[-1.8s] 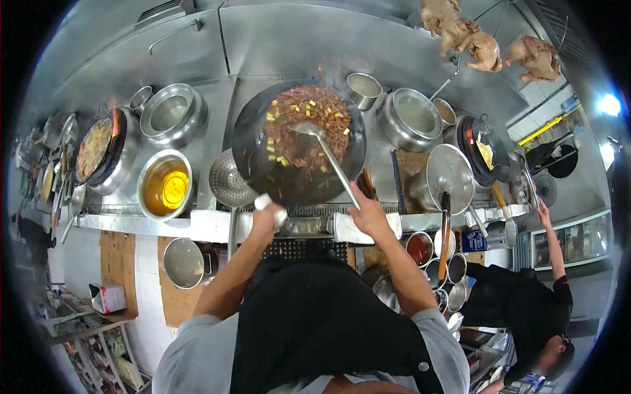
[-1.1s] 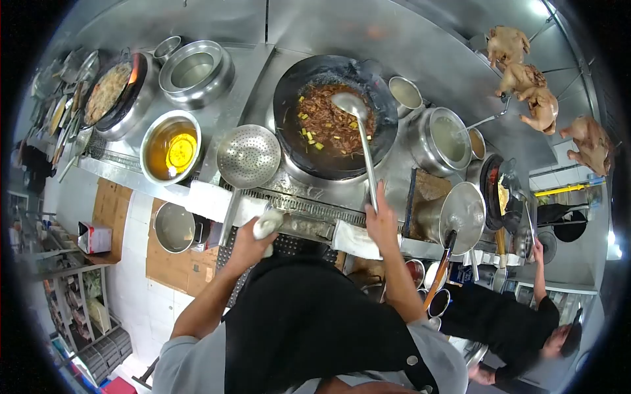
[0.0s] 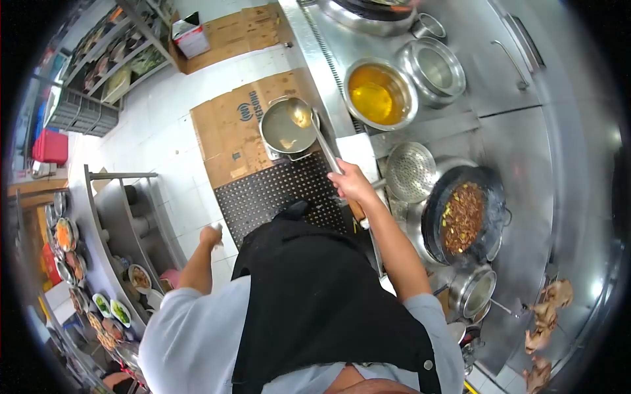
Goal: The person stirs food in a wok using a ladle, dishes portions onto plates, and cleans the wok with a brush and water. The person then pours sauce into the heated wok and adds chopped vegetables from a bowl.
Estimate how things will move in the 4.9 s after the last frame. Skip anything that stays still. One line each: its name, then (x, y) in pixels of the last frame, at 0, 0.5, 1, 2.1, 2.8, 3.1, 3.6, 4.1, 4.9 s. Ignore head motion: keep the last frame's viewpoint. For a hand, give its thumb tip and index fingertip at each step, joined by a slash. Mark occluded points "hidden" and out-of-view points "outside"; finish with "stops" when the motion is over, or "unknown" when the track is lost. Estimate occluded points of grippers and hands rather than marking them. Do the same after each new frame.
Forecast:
black wok with stir-fried meat: (466, 214) (466, 214) (466, 214) (463, 218) (461, 217) (462, 216) (447, 228) (447, 221) (467, 215)
long steel ladle with wooden handle: (326, 153) (299, 151) (394, 225) (468, 251) (453, 260) (444, 290) (452, 287) (448, 282) (423, 284)
small white cloth: (217, 230) (213, 267) (237, 209) (439, 222) (434, 221) (438, 227) (404, 248) (405, 244) (292, 145)
left hand: (222, 228)/(215, 233) (220, 267)/(212, 266) (242, 218)/(235, 212) (444, 225)/(441, 226) (439, 226)/(436, 226) (444, 228)/(439, 229) (413, 250)/(412, 245) (411, 247)/(412, 243) (302, 145)/(303, 139)
right hand: (330, 173)/(331, 156) (297, 163)/(297, 166) (398, 270)/(385, 253) (453, 260)/(458, 254) (430, 279)/(441, 272) (419, 308)/(436, 303) (430, 308)/(450, 299) (420, 310)/(438, 300) (386, 304)/(407, 300)

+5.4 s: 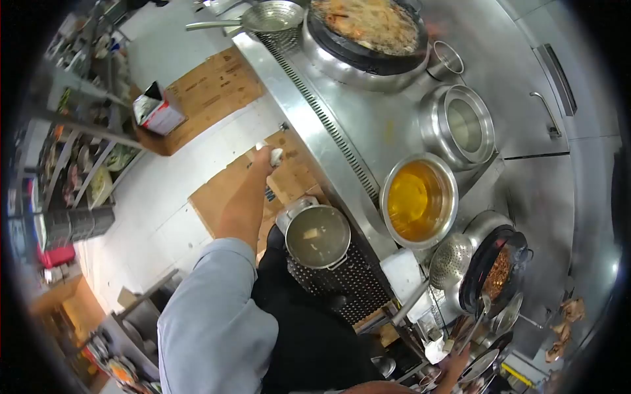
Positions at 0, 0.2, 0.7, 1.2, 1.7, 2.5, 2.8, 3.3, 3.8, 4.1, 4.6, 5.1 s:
black wok with stir-fried meat: (499, 270) (499, 270) (499, 270) (499, 270) (499, 270) (499, 270) (499, 270) (499, 270) (499, 270) (495, 284) (489, 307) (486, 300)
long steel ladle with wooden handle: (473, 329) (474, 327) (478, 318) (479, 320) (478, 322) (479, 322) (486, 323) (501, 311) (485, 350) (474, 357) (483, 351) (482, 346)
small white cloth: (270, 154) (280, 134) (279, 135) (272, 134) (274, 134) (272, 132) (260, 178) (381, 337) (471, 319) (474, 311) (457, 332) (439, 322)
left hand: (272, 143)/(274, 145) (280, 121)/(283, 123) (278, 124)/(284, 125) (275, 116)/(281, 118) (280, 118)/(284, 116) (281, 117)/(282, 116) (271, 174)/(271, 174) (394, 335)/(391, 323) (485, 309)/(477, 316) (482, 309)/(480, 307) (464, 329)/(463, 330) (444, 324)/(444, 321)
right hand: (453, 349)/(468, 339) (459, 345)/(472, 334) (459, 341)/(475, 329) (459, 344)/(475, 334) (459, 350)/(476, 338) (457, 353)/(472, 341) (469, 343)/(482, 333) (491, 315)/(498, 307) (468, 358)/(482, 356) (457, 377)/(466, 365) (464, 368)/(479, 360) (459, 365)/(474, 358)

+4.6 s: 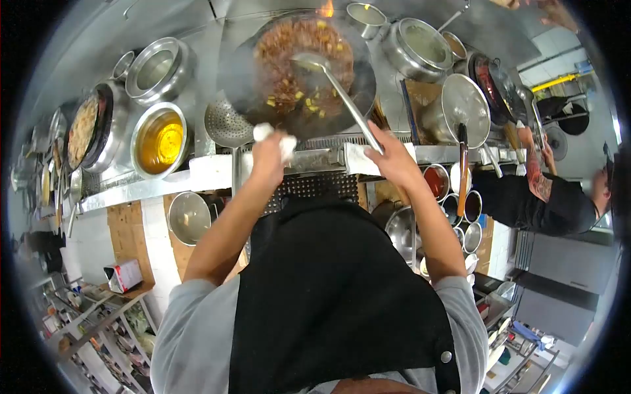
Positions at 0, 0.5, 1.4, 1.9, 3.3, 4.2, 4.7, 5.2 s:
black wok with stir-fried meat: (300, 77) (296, 79) (301, 44) (309, 39) (312, 61) (310, 131) stops
long steel ladle with wooden handle: (348, 103) (348, 102) (360, 107) (331, 73) (341, 131) (332, 170) (353, 180) (352, 154)
small white cloth: (277, 141) (272, 156) (279, 95) (251, 171) (283, 128) (294, 206) stops
left hand: (279, 130)/(285, 129) (279, 150)/(281, 148) (276, 78)/(286, 91) (255, 159)/(256, 158) (291, 121)/(288, 121) (297, 199)/(298, 199) stops
right hand: (369, 145)/(371, 115) (366, 151)/(371, 121) (386, 148)/(385, 119) (353, 109)/(356, 84) (528, 258)/(611, 245) (356, 201)/(353, 176) (381, 230)/(383, 210) (375, 211)/(380, 191)

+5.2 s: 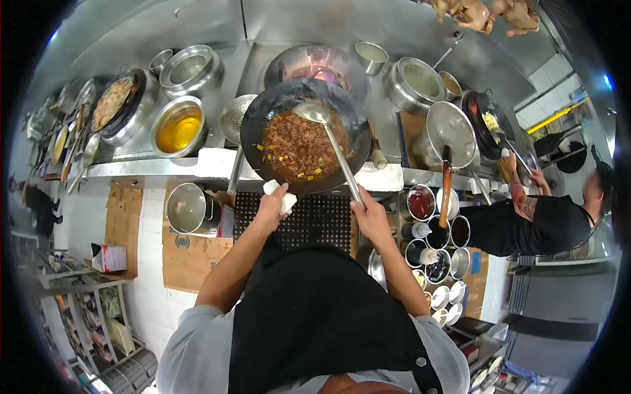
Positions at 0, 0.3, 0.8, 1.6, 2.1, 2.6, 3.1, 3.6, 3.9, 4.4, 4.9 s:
long steel ladle with wooden handle: (340, 156) (328, 180) stops
small white cloth: (281, 196) (263, 202) (265, 228) hidden hidden (272, 256) (255, 247) (194, 272) (189, 282) (222, 255) (278, 211)
small metal seasoning spoon: hidden hidden hidden hidden (449, 331) (454, 320) (464, 321) (400, 153) (332, 104) (416, 255) (458, 318)
left hand: (285, 183)/(288, 191) (266, 185)/(276, 195) (266, 238)/(270, 232) (284, 265)/(284, 263) (288, 269)/(286, 265) (275, 267)/(274, 263) (261, 256)/(258, 250) (201, 275)/(199, 270) (196, 281)/(193, 282) (225, 268)/(224, 265) (269, 191)/(285, 199)
right hand: (354, 201)/(360, 183) (352, 193)/(359, 180) (425, 338)/(423, 339) (459, 307)/(458, 311) (452, 334)/(449, 335) (455, 328)/(454, 325) (468, 328)/(466, 324) (425, 180)/(421, 173) (361, 119)/(359, 115) (423, 277)/(421, 270) (457, 313)/(471, 316)

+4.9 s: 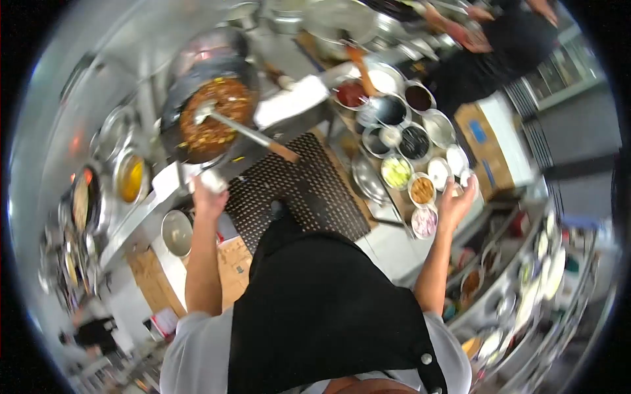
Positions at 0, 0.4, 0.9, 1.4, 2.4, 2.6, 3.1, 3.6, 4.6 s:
black wok with stir-fried meat: (210, 111) (207, 111) (187, 70) (189, 60) (171, 86) (175, 68) (170, 64) (154, 75) (154, 75)
long steel ladle with wooden handle: (245, 131) (232, 120) (223, 69) (231, 43) (214, 78) (210, 92) (250, 73) (140, 136) (167, 57)
small white cloth: (211, 182) (210, 167) (181, 114) (183, 100) (174, 134) (176, 102) (177, 106) (168, 183) (144, 178)
left hand: (193, 172)/(210, 170) (205, 154)/(212, 158) (180, 105)/(183, 107) (177, 91)/(186, 95) (174, 124)/(177, 124) (176, 95)/(179, 96) (177, 99)/(177, 100) (173, 178)/(172, 177) (149, 174)/(148, 171)
right hand: (452, 178)/(471, 173) (253, 136)/(244, 116) (224, 91)/(226, 74) (236, 57)/(235, 51) (223, 95)/(215, 74) (215, 103)/(210, 86) (246, 102)/(251, 83) (140, 134)/(136, 130) (158, 70)/(160, 59)

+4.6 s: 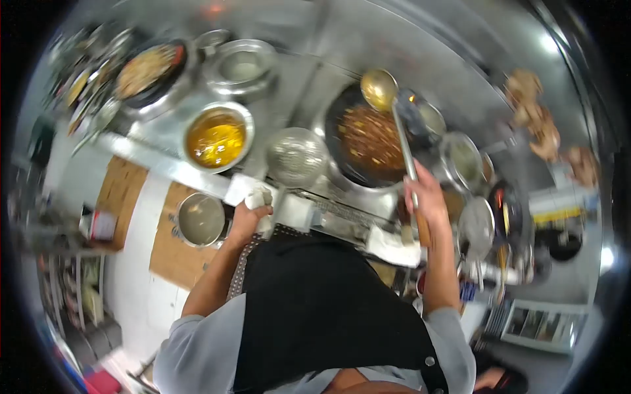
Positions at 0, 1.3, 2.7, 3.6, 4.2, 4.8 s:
black wok with stir-fried meat: (375, 135) (393, 132) (383, 157) (396, 160) (376, 270) outside
long steel ladle with wooden handle: (404, 146) (396, 182) (406, 194) (425, 196) (362, 315) outside
small white cloth: (258, 201) (351, 167) (320, 215) (339, 190) (293, 253) (273, 381)
left hand: (270, 209)/(269, 199) (356, 160)/(355, 162) (330, 210)/(330, 210) (348, 186)/(348, 188) (300, 257)/(302, 256) (274, 386)/(279, 384)
right hand: (405, 178)/(409, 155) (395, 207)/(397, 190) (404, 237)/(415, 215) (413, 222)/(421, 210) (342, 338)/(349, 325) outside

